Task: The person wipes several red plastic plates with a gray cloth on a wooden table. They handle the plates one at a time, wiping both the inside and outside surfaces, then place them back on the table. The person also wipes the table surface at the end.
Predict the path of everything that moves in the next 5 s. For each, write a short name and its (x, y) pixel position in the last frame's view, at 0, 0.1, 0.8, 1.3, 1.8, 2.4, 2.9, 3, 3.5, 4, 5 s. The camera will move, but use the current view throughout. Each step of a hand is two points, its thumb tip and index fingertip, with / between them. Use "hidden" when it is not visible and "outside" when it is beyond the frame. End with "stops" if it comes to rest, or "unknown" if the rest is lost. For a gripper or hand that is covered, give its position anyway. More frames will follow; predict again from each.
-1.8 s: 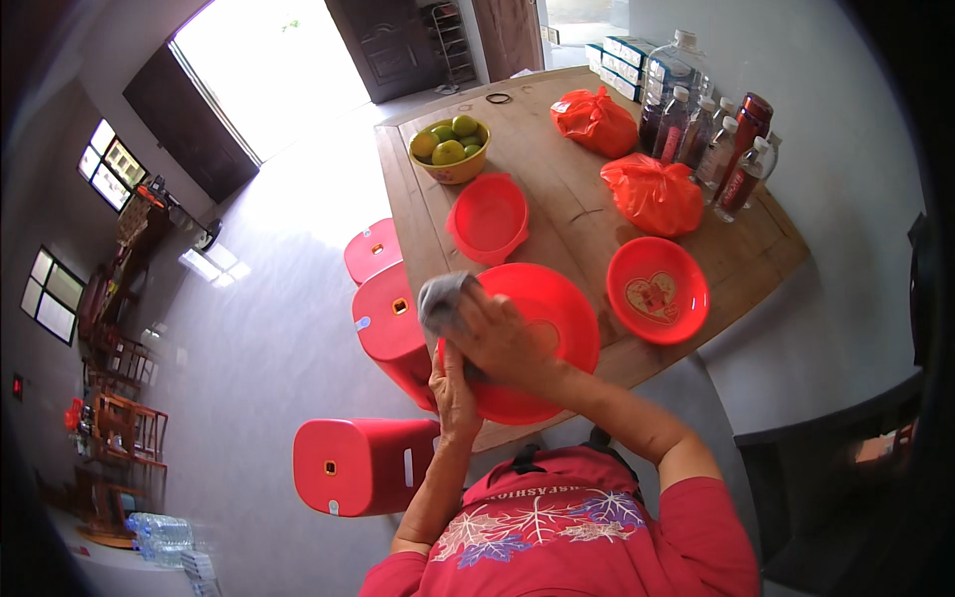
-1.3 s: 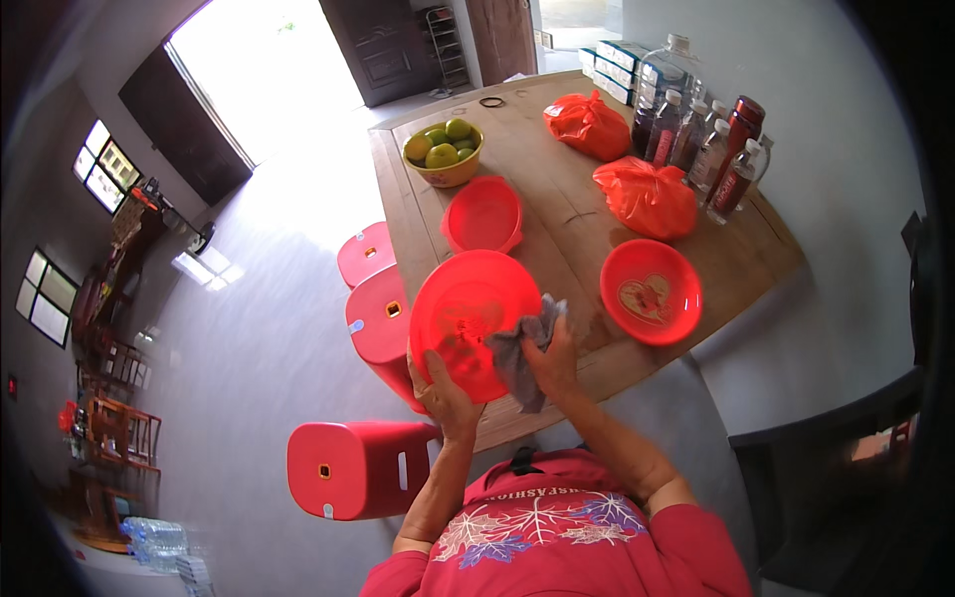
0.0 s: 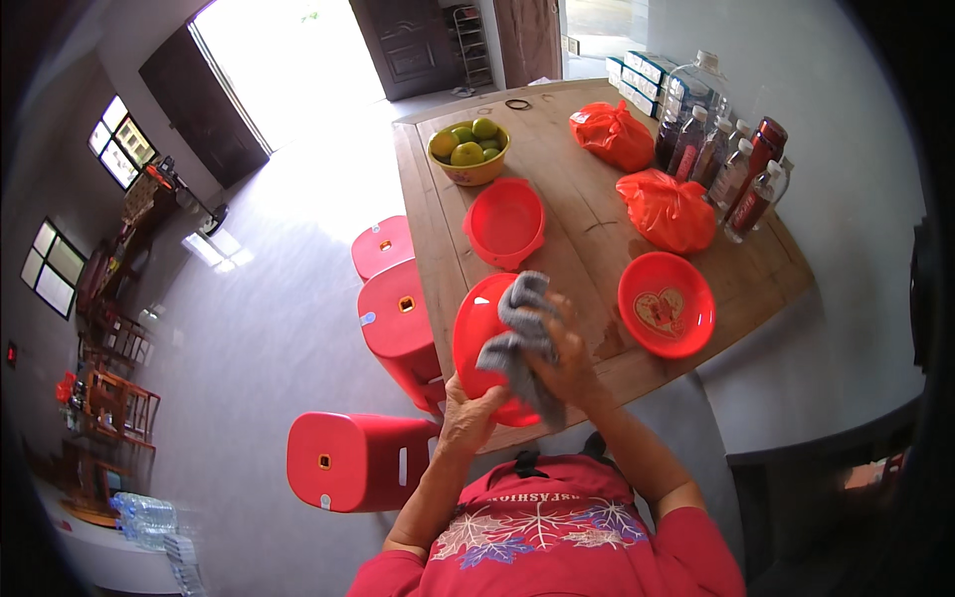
gray cloth: (522, 340) (540, 311) (537, 292) (507, 347) (544, 298) (478, 346) (564, 336) (575, 308) (569, 326) (546, 355) (545, 345)
red plastic plate with gold heart: (501, 349) (511, 354) (505, 361) (508, 334) (509, 357) (504, 336) (487, 352) (497, 351) (490, 357) (465, 337) (498, 346)
left hand: (508, 386)/(499, 357) (517, 394)/(510, 367) (510, 412)/(505, 387) (480, 374)/(485, 367) (461, 381)/(489, 376) (454, 373)/(478, 353) (415, 359)/(447, 336) (417, 359)/(446, 338) (409, 363)/(439, 344) (394, 358)/(426, 337) (449, 350)/(481, 329)
right hand: (521, 346)/(524, 309) (532, 313)/(536, 278) (536, 285)/(537, 258) (495, 389)/(506, 338) (539, 289)/(534, 273) (484, 389)/(473, 349) (552, 368)/(551, 342) (560, 340)/(565, 311) (580, 362)/(560, 308) (542, 410)/(531, 362) (542, 358)/(544, 341)

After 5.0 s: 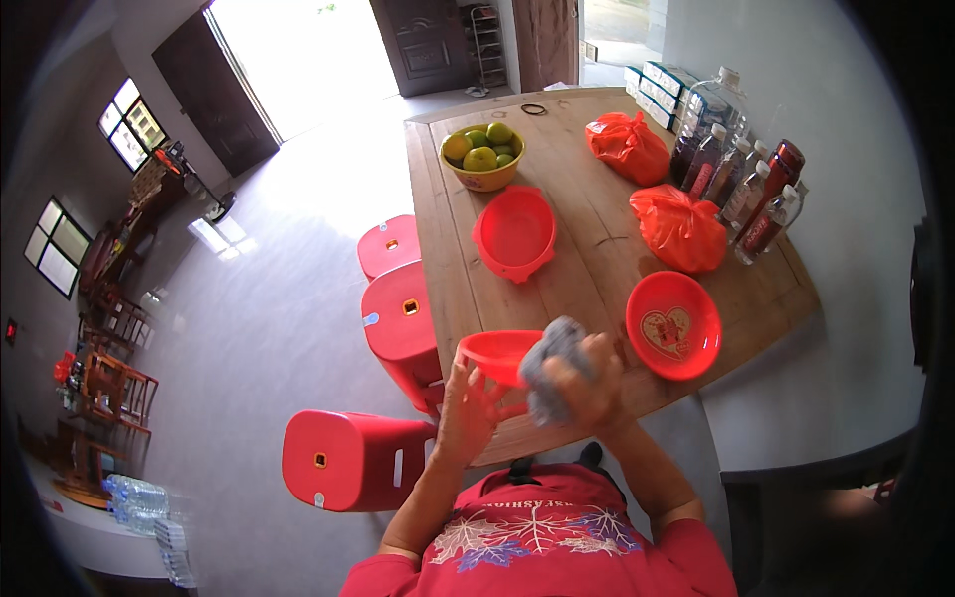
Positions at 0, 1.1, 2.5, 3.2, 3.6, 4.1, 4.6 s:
gray cloth: (552, 366) (493, 341) (479, 375) (639, 413) (755, 368) (741, 341) (734, 345)
red plastic plate with gold heart: (504, 363) (528, 386) (515, 378) (557, 335) (657, 319) (665, 330) (666, 332)
left hand: (454, 364)/(488, 343) (470, 371)/(475, 342) (458, 376)/(458, 348) (491, 338)/(486, 320) (609, 304)/(610, 297) (627, 332)/(607, 299) (479, 267)/(456, 276)
right hand: (548, 378)/(552, 362) (504, 378)/(484, 347) (484, 419)/(472, 383) (637, 433)/(639, 412) (743, 380)/(749, 365) (731, 345)/(736, 339) (724, 346)/(730, 342)

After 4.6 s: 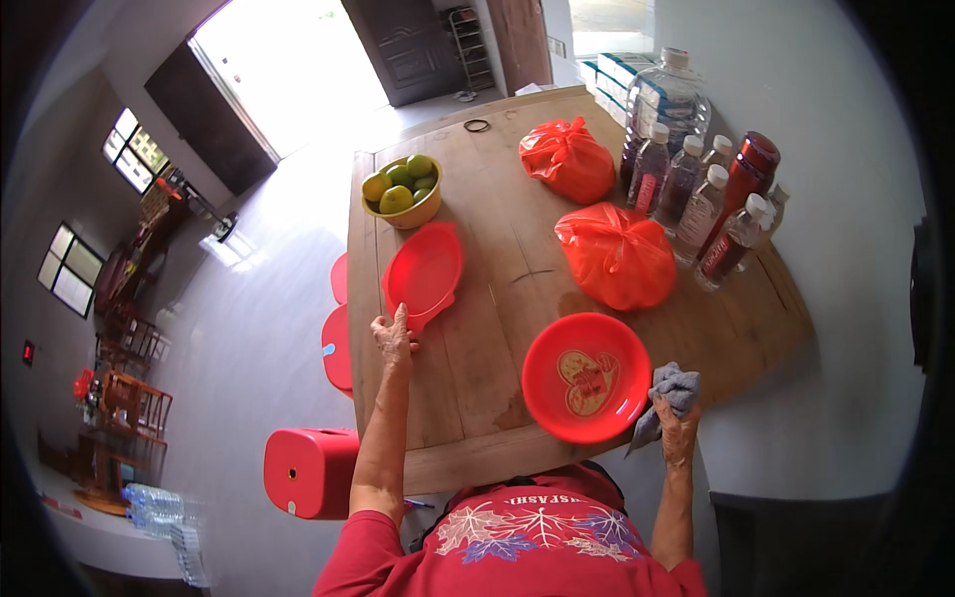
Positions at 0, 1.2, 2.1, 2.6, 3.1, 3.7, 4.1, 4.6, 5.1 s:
gray cloth: (670, 396) (620, 315) (585, 379) (559, 382) (643, 378) (684, 427) (760, 397) (666, 394) (518, 296)
red plastic plate with gold heart: (586, 378) (586, 378) (586, 378) (586, 378) (586, 378) (632, 376) (725, 346) (753, 322) (753, 322)
red plastic plate with gold heart: hidden hidden hidden hidden hidden (630, 380) (720, 350) hidden hidden
red plastic basket with handles: (422, 276) (587, 370) (592, 369) (592, 368) (586, 371) (640, 375) (734, 345) (757, 318) (757, 318)
left hand: (402, 307)/(386, 315) (541, 365)/(534, 347) (536, 370)/(531, 351) (536, 362)/(533, 344) (543, 362)/(526, 345) (603, 381)/(589, 362) (701, 355)/(688, 340) (671, 340)/(664, 329) (420, 415)/(392, 390)
right hand: (657, 396)/(666, 392) (601, 331)/(623, 295) (595, 403)/(594, 380) (571, 407)/(558, 395) (639, 376)/(661, 364) (669, 423)/(677, 417) (750, 391)/(756, 388) (633, 426)/(662, 385) (498, 335)/(497, 299)

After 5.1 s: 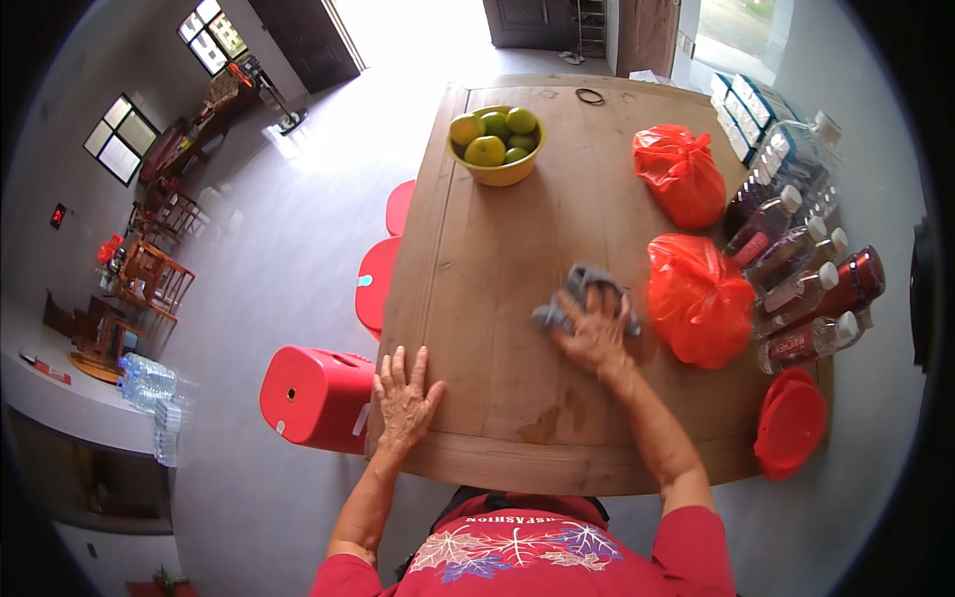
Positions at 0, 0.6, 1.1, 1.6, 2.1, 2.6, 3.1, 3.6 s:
gray cloth: (586, 300) (471, 355) (611, 269) (532, 241) (552, 279) (549, 401) (703, 427) (465, 320)
yellow bowl of green citrus fruit: (497, 145) (497, 145) (497, 145) (497, 145) (497, 146) (586, 197) (616, 203) (616, 203)
left hand: (442, 386)/(422, 353) (428, 406)/(414, 357) (418, 377)/(408, 338) (478, 178)/(480, 183) (482, 174)/(488, 174) (559, 230)/(563, 222) (518, 252)/(522, 245) (409, 415)/(396, 382)
right hand: (552, 332)/(563, 294) (442, 398)/(435, 357) (574, 288)/(598, 260) (515, 273)/(514, 242) (526, 318)/(524, 278) (519, 443)/(533, 400) (673, 436)/(705, 419) (446, 362)/(438, 321)

